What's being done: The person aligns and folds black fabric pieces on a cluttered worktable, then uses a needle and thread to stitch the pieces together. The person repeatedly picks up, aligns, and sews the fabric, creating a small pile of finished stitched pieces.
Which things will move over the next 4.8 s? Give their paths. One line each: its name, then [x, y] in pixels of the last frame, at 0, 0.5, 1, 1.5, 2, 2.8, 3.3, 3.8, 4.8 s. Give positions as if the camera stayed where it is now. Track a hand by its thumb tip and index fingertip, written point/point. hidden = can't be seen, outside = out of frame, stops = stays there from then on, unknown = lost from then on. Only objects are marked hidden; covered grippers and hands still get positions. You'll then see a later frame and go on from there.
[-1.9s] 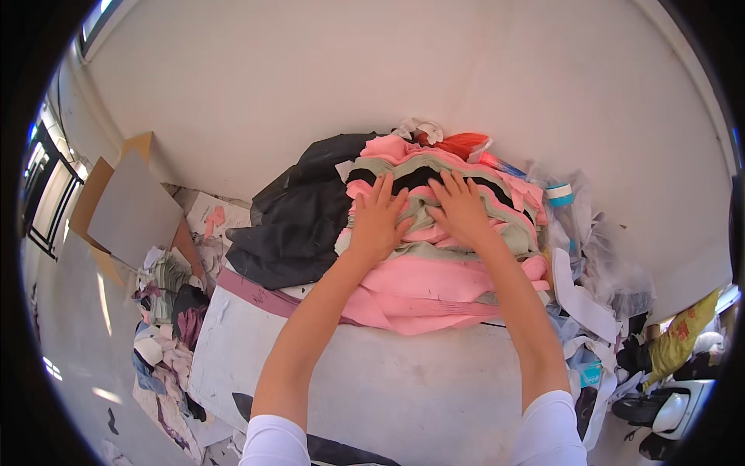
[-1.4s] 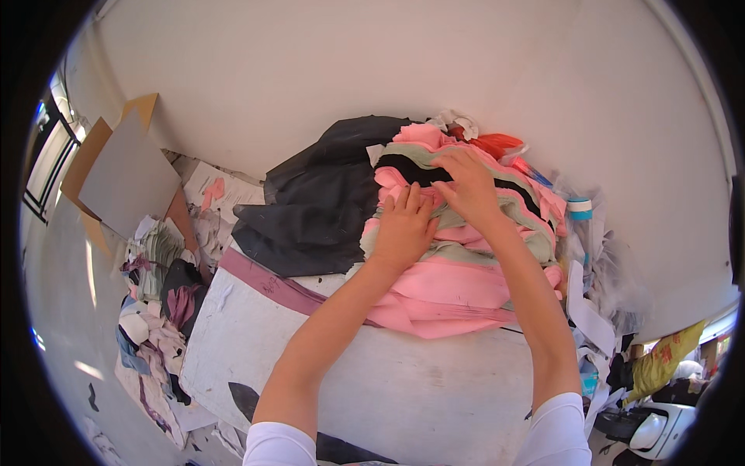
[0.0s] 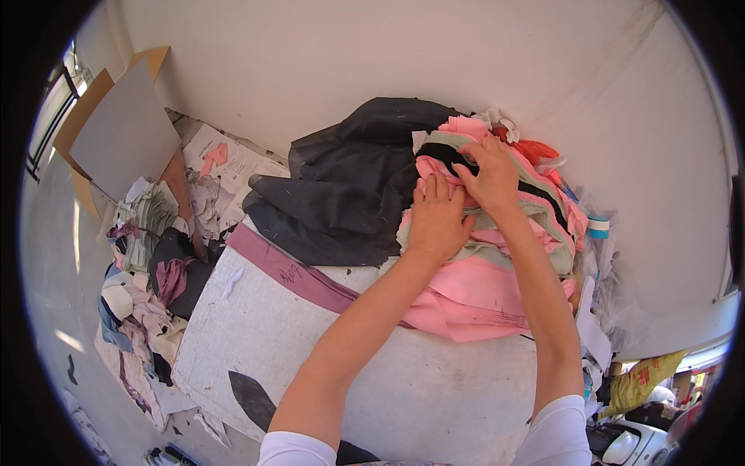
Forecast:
black curved fabric stack: [524, 188] [524, 188] [517, 184] [523, 185] [486, 173] [465, 170] [466, 164] [468, 180] [482, 172]
left hand: [468, 217]/[456, 187] [467, 217]/[455, 186] [468, 217]/[457, 185] [471, 219]/[458, 188] [454, 173]/[443, 149] [462, 180]/[458, 159] [450, 182]/[462, 169] [449, 184]/[463, 169] [451, 189]/[460, 176]
right hand: [457, 168]/[465, 154] [453, 168]/[464, 153] [448, 165]/[454, 143] [460, 154]/[461, 143] [489, 156]/[492, 144] [483, 170]/[487, 158] [484, 179]/[487, 167] [477, 166]/[478, 162] [478, 128]/[473, 122]

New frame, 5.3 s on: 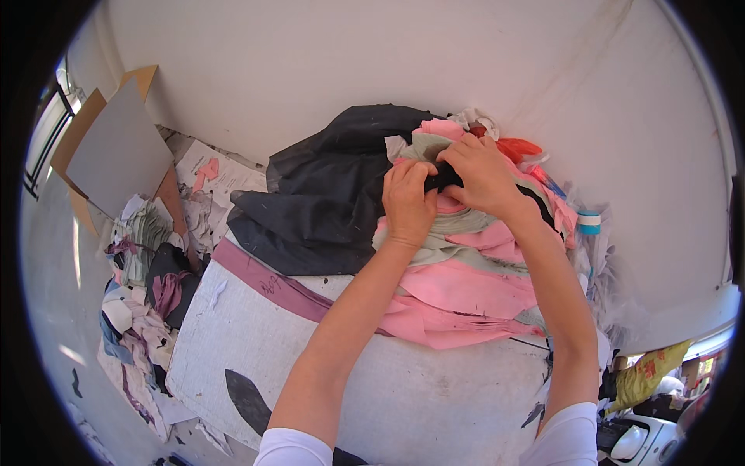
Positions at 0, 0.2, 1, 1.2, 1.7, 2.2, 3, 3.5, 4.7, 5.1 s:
black curved fabric stack: [448, 177] [451, 171] [512, 177] [519, 172] [594, 177] [705, 220] [449, 393] [447, 393] [451, 386] [438, 380]
left hand: [431, 190]/[430, 172] [438, 187]/[430, 154] [461, 216]/[460, 194] [458, 223]/[456, 200] [454, 220]/[452, 196] [652, 265]/[658, 155] [346, 387]/[337, 381] [347, 372]/[338, 365] [321, 333]/[322, 319] [329, 336]/[331, 306]
right hand: [453, 184]/[443, 164] [460, 171]/[457, 154] [525, 159]/[524, 143] [546, 152]/[547, 141] [632, 136]/[635, 130] unknown

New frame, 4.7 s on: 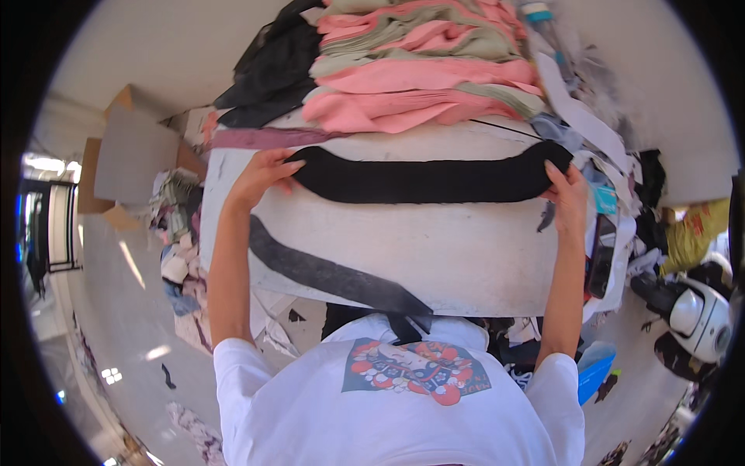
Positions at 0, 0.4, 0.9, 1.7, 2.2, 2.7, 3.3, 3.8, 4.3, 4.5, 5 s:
black curved fabric stack: [431, 182] [421, 183] [429, 182] [324, 147] [333, 152] [270, 193] [388, 194] [396, 189] [403, 190] [400, 189] [251, 329]
left hand: [298, 163]/[302, 157] [302, 162]/[304, 143] [303, 152]/[296, 133] [301, 133]/[365, 93] [308, 164]/[365, 105] [120, 136]/[166, 52] [287, 157]/[286, 145] [292, 160]/[276, 145] [297, 162]/[275, 145] [306, 170]/[281, 140] [142, 337]/[144, 338]
right hand: [548, 162]/[546, 159] [538, 161]/[537, 163] [544, 159]/[544, 158] [409, 150]/[400, 95] [407, 190]/[405, 114] [424, 252]/[411, 227] [503, 197]/[504, 188] [522, 175]/[517, 162] [522, 174]/[517, 160] [525, 180]/[523, 166] [488, 285]/[488, 284]

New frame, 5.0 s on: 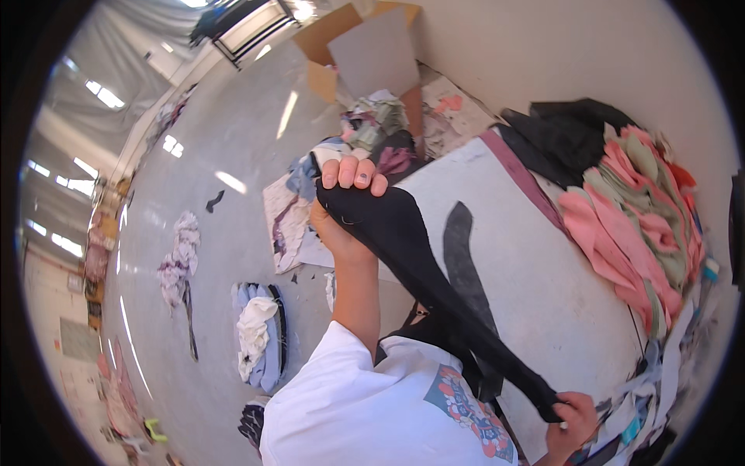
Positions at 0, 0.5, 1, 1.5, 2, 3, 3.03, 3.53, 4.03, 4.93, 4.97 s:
black curved fabric stack: [433, 291] [349, 294] [391, 268] [386, 282] [472, 309] [545, 327] [546, 327] [549, 322] [543, 325] stops
dark gray curved strip: [469, 291] [469, 291] [469, 291] [469, 291] [469, 291] [469, 291] [469, 291] [469, 291] [470, 307] [508, 339] [512, 341]
left hand: [330, 188]/[329, 191] [214, 239]/[213, 239] [258, 225]/[255, 195] [252, 229]/[246, 196] [377, 220]/[383, 183] [519, 301]/[544, 281] [517, 306]/[542, 282] [515, 296]/[537, 269] [449, 221]/[440, 206] [472, 238]/[475, 208] [481, 240]/[487, 213]
right hand: [552, 410]/[557, 409] [478, 376]/[468, 374] [551, 350]/[564, 336] [530, 333]/[540, 319] [581, 373]/[588, 367] [611, 378]/[630, 367] [609, 378]/[630, 365] [584, 376]/[604, 355] [497, 390]/[521, 382] [565, 408]/[580, 401] [571, 405]/[587, 398]

